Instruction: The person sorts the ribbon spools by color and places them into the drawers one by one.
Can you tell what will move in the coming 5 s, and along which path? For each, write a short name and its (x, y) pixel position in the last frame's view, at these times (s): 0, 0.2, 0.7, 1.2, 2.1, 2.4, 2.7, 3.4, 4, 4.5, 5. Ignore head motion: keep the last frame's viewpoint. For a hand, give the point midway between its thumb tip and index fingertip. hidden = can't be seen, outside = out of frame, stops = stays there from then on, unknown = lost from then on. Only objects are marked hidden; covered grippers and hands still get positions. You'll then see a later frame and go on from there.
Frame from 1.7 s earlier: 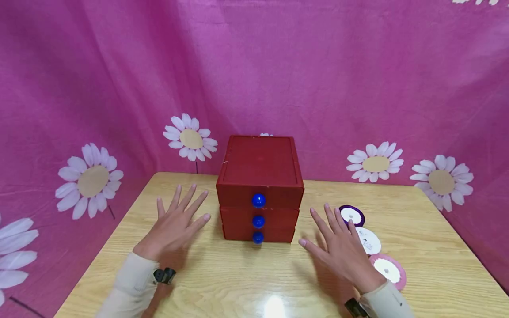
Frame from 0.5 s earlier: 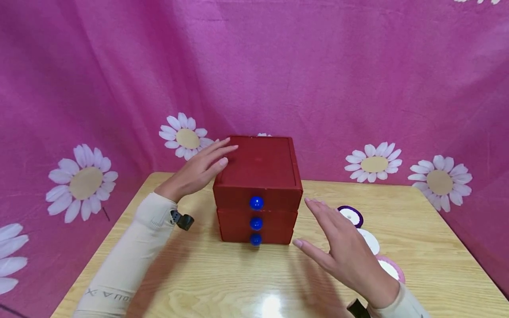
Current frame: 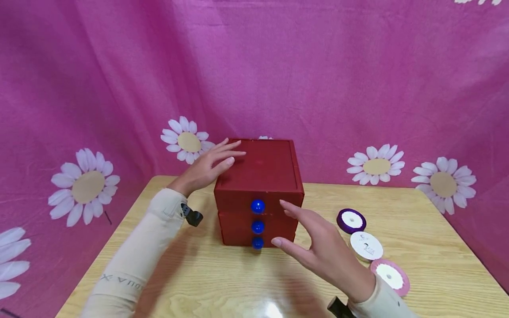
red plastic drawer with blue knob: (258, 202) (258, 202) (258, 202) (258, 202) (259, 203) (258, 206) (258, 209) (258, 218) (258, 224) (259, 230) (260, 236)
right hand: (281, 219) (271, 214) (261, 211) (259, 208) (257, 206) (258, 209) (257, 214) (258, 223) (260, 231) (261, 237) (263, 243)

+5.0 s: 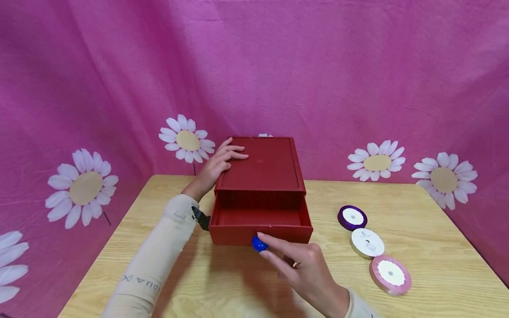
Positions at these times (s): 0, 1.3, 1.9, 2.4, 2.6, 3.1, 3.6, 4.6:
red plastic drawer with blue knob: (261, 236) (261, 244) (262, 247) (262, 250) (262, 251) (259, 253) stops
right hand: (264, 243) (267, 253) (266, 257) (266, 259) (267, 261) (263, 261) (263, 261) (300, 272)

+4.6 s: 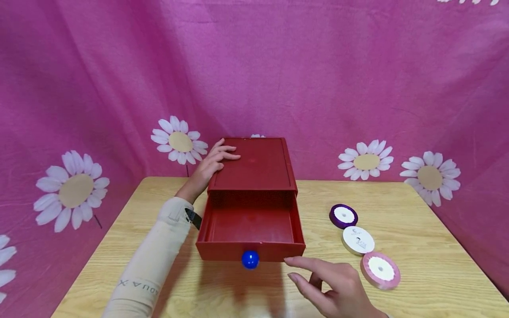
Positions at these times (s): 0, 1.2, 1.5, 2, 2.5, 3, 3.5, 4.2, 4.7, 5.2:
pink ribbon spool: (381, 270) (381, 270) (381, 270) (381, 270) (381, 268) (379, 268) (379, 270) (375, 265) (371, 257) (358, 242)
right hand: (291, 269) (352, 257) (363, 256) (371, 262) (371, 265) (370, 264) (368, 264) (365, 259) (361, 252) (349, 238)

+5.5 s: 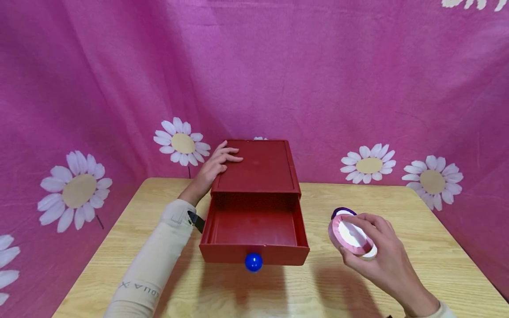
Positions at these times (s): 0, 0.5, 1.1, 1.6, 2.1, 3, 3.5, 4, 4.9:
pink ribbon spool: (351, 235) (340, 219) (309, 210) (283, 211) (270, 217) (257, 226) (253, 230) stops
right hand: (343, 232) (332, 218) (305, 210) (280, 212) (268, 219) (258, 228) (255, 236) stops

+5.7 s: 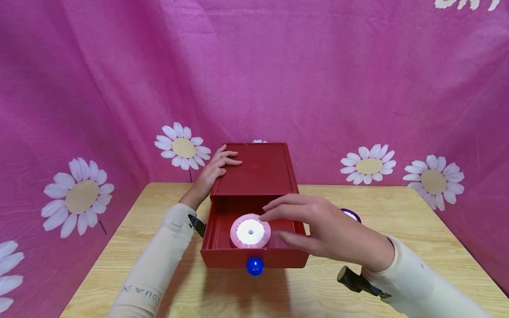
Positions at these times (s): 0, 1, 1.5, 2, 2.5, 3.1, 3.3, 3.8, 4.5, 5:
red plastic drawer with blue knob: (254, 258) (254, 258) (254, 258) (255, 259) (256, 259) (255, 253) (256, 249) (256, 242) (256, 233) (256, 229)
right hand: (271, 228) (266, 268) (259, 273) (258, 271) (254, 267) (254, 261) (255, 256) (257, 248) (257, 239) (257, 233)

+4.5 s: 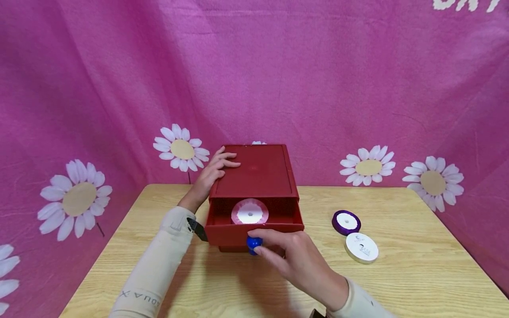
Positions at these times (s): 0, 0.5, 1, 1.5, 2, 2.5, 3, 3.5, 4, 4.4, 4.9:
red plastic drawer with blue knob: (254, 235) (255, 230) (254, 225) (254, 222) (254, 218) (254, 216) (253, 213) (254, 211) stops
right hand: (255, 241) (256, 234) (255, 230) (255, 225) (255, 221) (256, 220) (254, 216) (255, 215) stops

